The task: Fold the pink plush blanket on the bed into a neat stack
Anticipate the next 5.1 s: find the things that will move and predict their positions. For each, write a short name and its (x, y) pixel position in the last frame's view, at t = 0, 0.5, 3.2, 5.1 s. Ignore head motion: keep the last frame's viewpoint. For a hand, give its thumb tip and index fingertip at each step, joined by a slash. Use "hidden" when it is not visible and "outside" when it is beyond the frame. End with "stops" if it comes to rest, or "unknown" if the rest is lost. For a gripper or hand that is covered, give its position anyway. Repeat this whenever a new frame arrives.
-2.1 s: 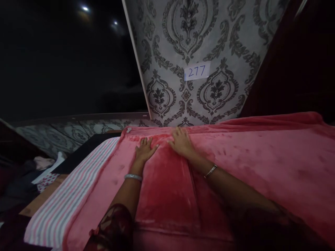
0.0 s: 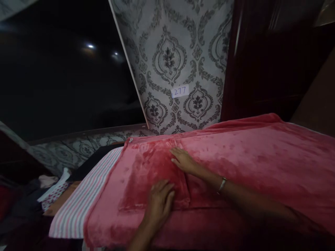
small pink plush blanket: (204, 171) (204, 171) (199, 162) (197, 163)
left hand: (169, 193)/(172, 183) (153, 153)/(148, 147) (200, 158)/(199, 149) unknown
right hand: (172, 160)/(168, 150) (162, 147)/(165, 141) (239, 163)/(235, 161) (230, 196)/(214, 183)

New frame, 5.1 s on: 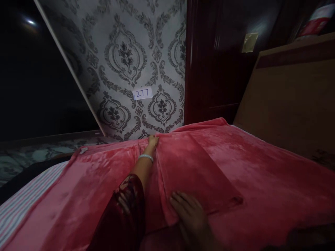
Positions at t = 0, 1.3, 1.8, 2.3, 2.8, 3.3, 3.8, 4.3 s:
small pink plush blanket: (154, 178) (157, 182) (152, 187) (155, 181) (155, 182) (153, 184) stops
right hand: (184, 213)/(169, 201) (234, 201)/(234, 180) (237, 202)/(225, 184) (236, 201)/(225, 186) (237, 200)/(228, 185) (189, 184)/(183, 177) (164, 215)/(154, 191) (163, 213)/(155, 191)

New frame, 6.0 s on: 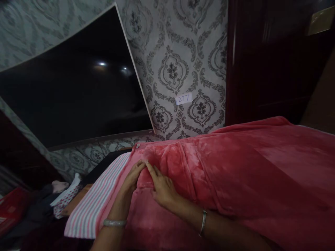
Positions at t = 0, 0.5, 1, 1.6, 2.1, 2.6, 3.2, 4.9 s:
small pink plush blanket: (196, 174) (200, 169) (234, 162) (244, 167) (234, 172) (247, 165) (235, 119) (210, 173)
right hand: (152, 189)/(148, 162) (161, 184)/(152, 163) (250, 165)/(257, 153) (286, 182)/(276, 169) unknown

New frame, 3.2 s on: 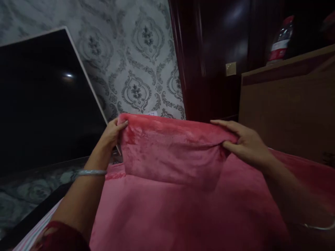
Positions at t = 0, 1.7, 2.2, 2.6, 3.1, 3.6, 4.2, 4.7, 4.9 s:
small pink plush blanket: (173, 150) (167, 202) (166, 203) (162, 207) stops
left hand: (131, 122)/(128, 120) (122, 225)/(120, 219) (115, 230)/(114, 224) (124, 200)/(122, 207) (127, 196)/(127, 201) (149, 171)/(145, 164) (152, 182)/(146, 175) (163, 215)/(159, 197) (164, 217)/(160, 199)
right hand: (225, 140)/(211, 122) (218, 209)/(213, 191) (218, 212)/(216, 194) (201, 179)/(199, 174) (199, 185)/(197, 174) (168, 168)/(169, 159) (172, 179)/(172, 170) (171, 210)/(165, 196) (172, 212)/(166, 198)

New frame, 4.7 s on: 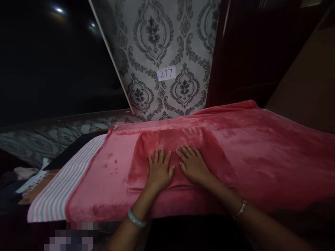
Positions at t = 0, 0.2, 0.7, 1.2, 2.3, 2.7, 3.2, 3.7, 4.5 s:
small pink plush blanket: (178, 157) (178, 157) (178, 157) (179, 158) (181, 174) (180, 176) (180, 177) (181, 174) (176, 155)
left hand: (173, 164)/(170, 152) (174, 166)/(171, 153) (141, 182)/(139, 168) (134, 187)/(138, 172) (144, 137)/(141, 143) (142, 141)/(143, 144) (139, 141)/(140, 145) (138, 139)/(135, 139) (122, 187)/(127, 182)
right hand: (181, 162)/(176, 151) (181, 163)/(176, 153) (219, 177)/(215, 160) (229, 182)/(221, 163) (209, 127)/(205, 140) (201, 133)/(202, 136) (205, 133)/(205, 137) (206, 127)/(207, 129) (229, 174)/(220, 168)

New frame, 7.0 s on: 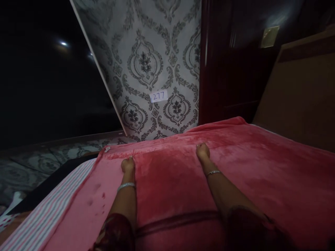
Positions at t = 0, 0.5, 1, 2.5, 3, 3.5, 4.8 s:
small pink plush blanket: (170, 185) (168, 186) (171, 186) (174, 184) (169, 171) (182, 204) (181, 206)
left hand: (133, 156)/(131, 159) (128, 189)/(126, 192) (124, 201)/(119, 200) (120, 233)/(131, 207) (97, 191)/(95, 179) (137, 163)/(132, 163) (137, 170)/(132, 173)
right hand: (198, 145)/(198, 147) (215, 169)/(212, 174) (220, 185)/(220, 179) (234, 206)/(215, 189) (238, 161)/(232, 147) (203, 146)/(204, 149) (205, 152)/(203, 155)

